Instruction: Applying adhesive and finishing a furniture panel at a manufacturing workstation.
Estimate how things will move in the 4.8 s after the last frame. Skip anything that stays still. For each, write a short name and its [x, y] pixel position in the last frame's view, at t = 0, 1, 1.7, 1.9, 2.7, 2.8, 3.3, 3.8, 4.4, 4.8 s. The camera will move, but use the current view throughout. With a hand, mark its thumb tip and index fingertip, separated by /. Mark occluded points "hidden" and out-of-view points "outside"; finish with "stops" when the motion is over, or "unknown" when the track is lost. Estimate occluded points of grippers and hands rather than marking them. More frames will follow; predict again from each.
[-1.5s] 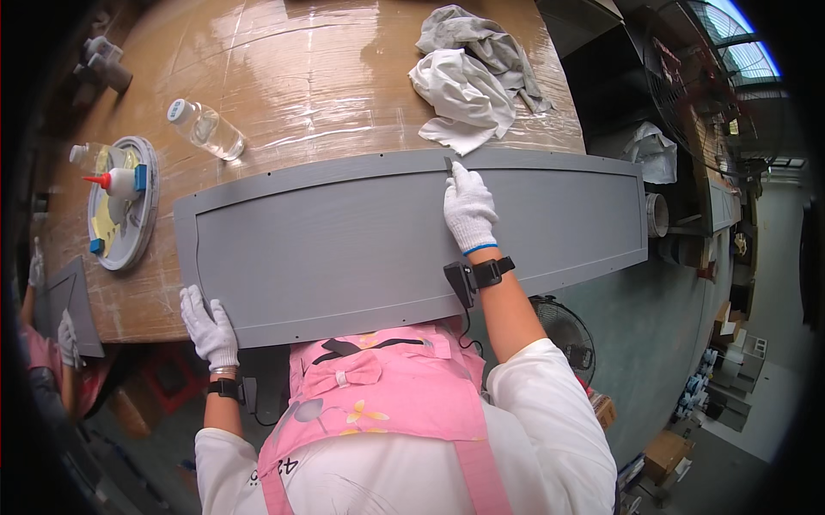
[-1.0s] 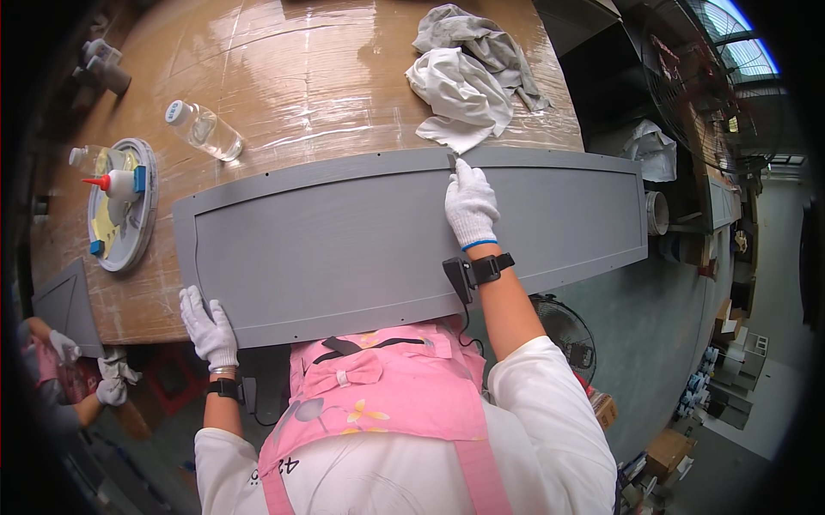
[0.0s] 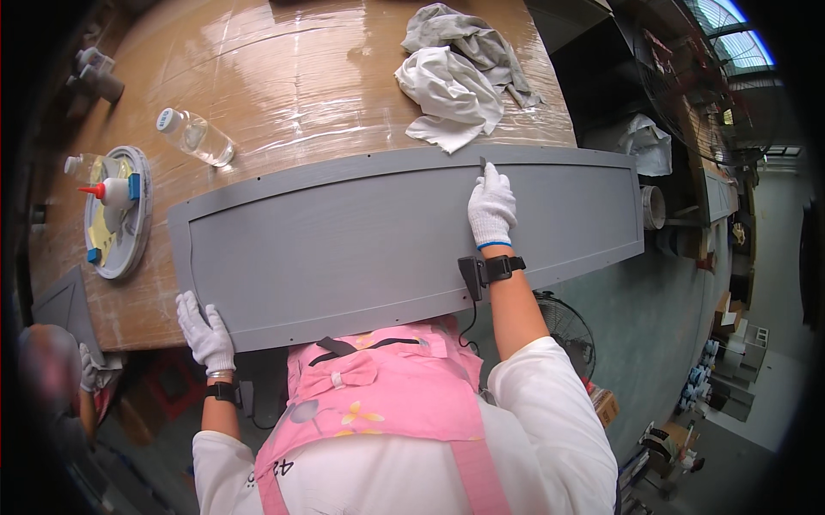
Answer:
thin metal scraper blade: [483, 164] [453, 157] [560, 256] [615, 261] [534, 250] [503, 260] [630, 240] [642, 245] [634, 247] [635, 247]
left hand: [209, 308]/[187, 292] [203, 309]/[185, 293] [183, 301]/[168, 290] [181, 292]/[166, 282] [217, 300]/[199, 284] [255, 307]/[236, 286] [442, 268]/[434, 239] [475, 255]/[473, 227] [475, 257]/[471, 228] unknown
right hand: [478, 180]/[487, 166] [459, 175]/[460, 160] [562, 272]/[566, 258] [611, 269]/[616, 264] [537, 268]/[539, 255] [509, 276]/[509, 265] [630, 250]/[631, 246] [641, 254]/[645, 248] [634, 260]/[637, 249] [635, 261]/[639, 250]

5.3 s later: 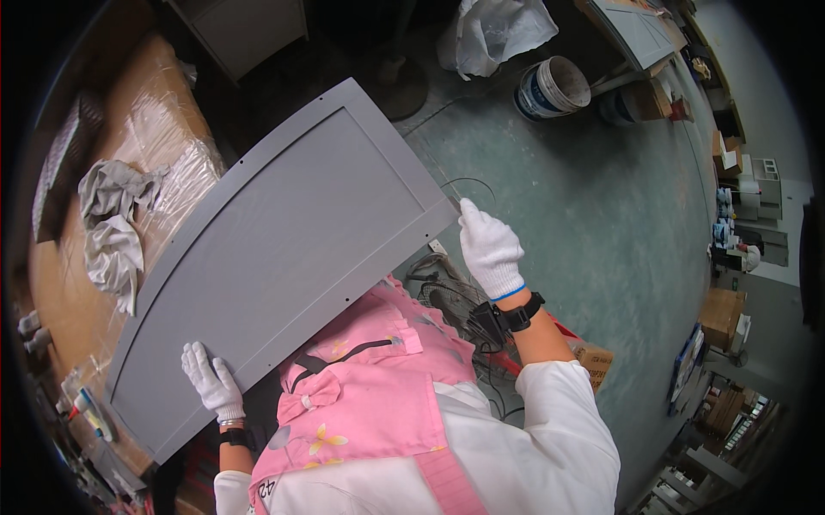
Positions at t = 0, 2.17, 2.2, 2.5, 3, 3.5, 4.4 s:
thin metal scraper blade: [456, 203] [378, 105] [377, 105] [375, 104] [378, 108] stops
right hand: [467, 225]/[466, 203] [387, 113]/[391, 101] [385, 111]/[388, 98] [382, 111]/[385, 96] [382, 116]/[386, 103] stops

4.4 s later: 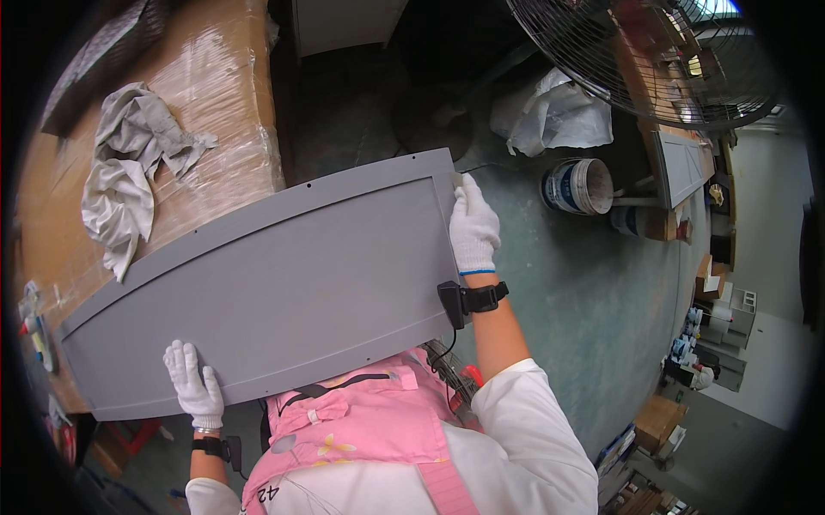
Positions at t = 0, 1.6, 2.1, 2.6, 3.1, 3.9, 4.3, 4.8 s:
thin metal scraper blade: [458, 180] [456, 180] [454, 180] [440, 146] [468, 173] [457, 180] stops
right hand: [460, 192]/[467, 178] [460, 194]/[467, 177] [459, 196]/[464, 177] [454, 162]/[440, 161] [473, 187]/[477, 180] [462, 199]/[470, 184] stops

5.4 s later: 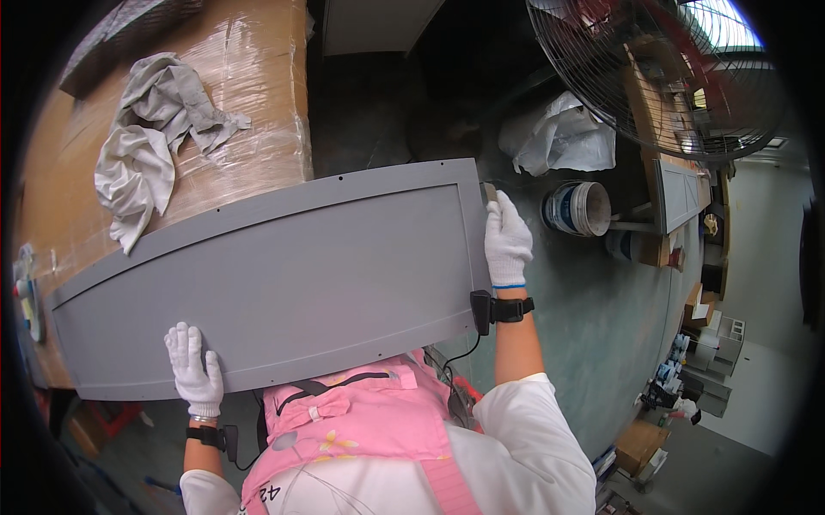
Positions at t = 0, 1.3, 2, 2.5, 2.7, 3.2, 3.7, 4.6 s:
thin metal scraper blade: [490, 192] [482, 192] [491, 177] [439, 169] [378, 163] [210, 166] [101, 189] [101, 189]
white cloth rag: [134, 178] [134, 178] [134, 178] [134, 178] [134, 178] [134, 178] [120, 202] [164, 127]
right hand: [494, 206]/[502, 194] [486, 203]/[493, 190] [492, 190]/[502, 183] [435, 177]/[447, 165] [342, 191]/[347, 173] [275, 211]/[284, 188] [88, 175]/[88, 144] [146, 83]/[151, 63]

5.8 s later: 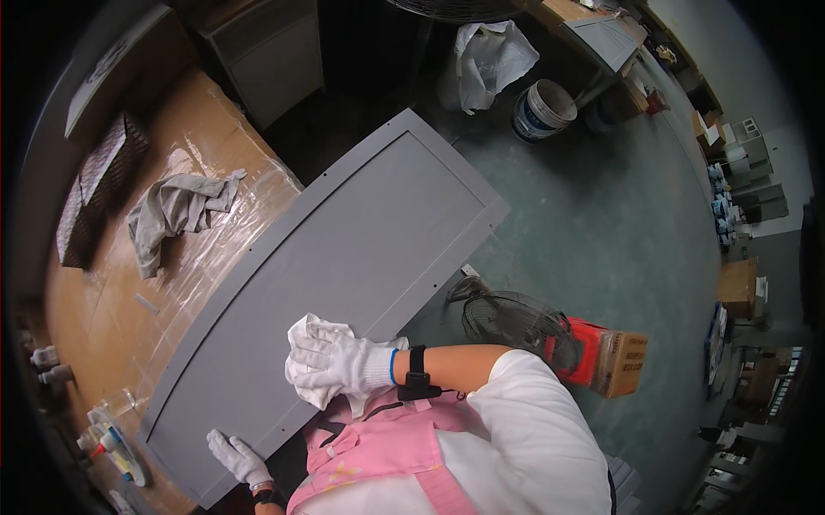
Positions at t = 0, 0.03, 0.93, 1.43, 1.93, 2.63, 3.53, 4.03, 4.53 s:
white cloth rag: [322, 359] [333, 342] [474, 220] [232, 455] [273, 367] [200, 459] [235, 453] [255, 432] [168, 322]
left hand: [231, 439]/[213, 430] [231, 440]/[213, 431] [235, 435]/[215, 426] [223, 487]/[204, 481] [224, 502]/[210, 500] [217, 509]/[218, 497] [212, 498]/[214, 490] stops
right hand: [333, 379]/[300, 360] [340, 380]/[306, 364] [458, 217]/[482, 185] [251, 472]/[224, 468] [243, 353]/[237, 327] [208, 456]/[190, 463] [263, 457]/[239, 461] [288, 435]/[262, 438] [135, 298]/[134, 268]

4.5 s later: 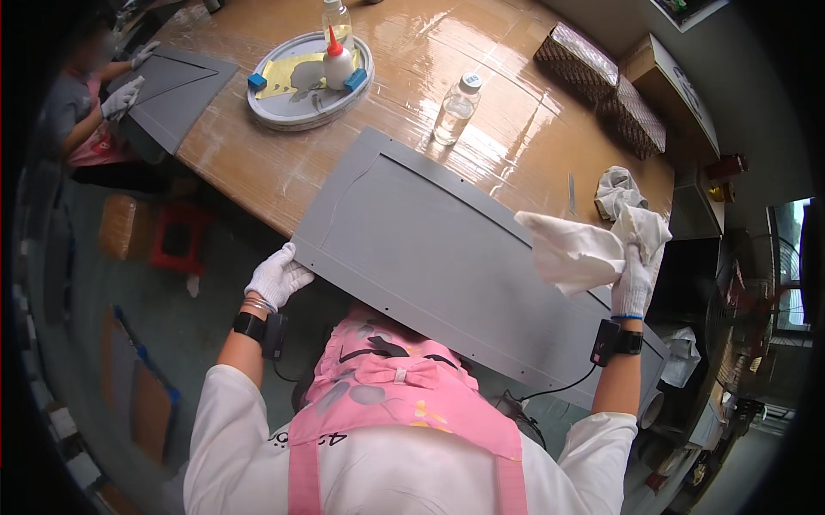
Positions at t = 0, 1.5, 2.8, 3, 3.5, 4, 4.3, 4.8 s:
white cloth rag: [596, 250] [558, 151] stops
small blue block: [355, 80] [355, 80] [355, 80] [362, 80] [386, 81] [375, 127] [365, 134] [314, 138]
left hand: [288, 244]/[300, 245] [267, 226]/[294, 244] [304, 245]/[310, 257] [304, 247]/[311, 258] [300, 249]/[310, 258] [307, 247]/[314, 259] [302, 249]/[313, 260] [299, 252]/[309, 257]
right hand: [636, 239]/[643, 230] [536, 242]/[536, 214] [403, 150]/[422, 130] [361, 95]/[396, 80] [394, 93]/[413, 89] [409, 130]/[399, 126] [401, 132]/[382, 140] [351, 124]/[345, 130]

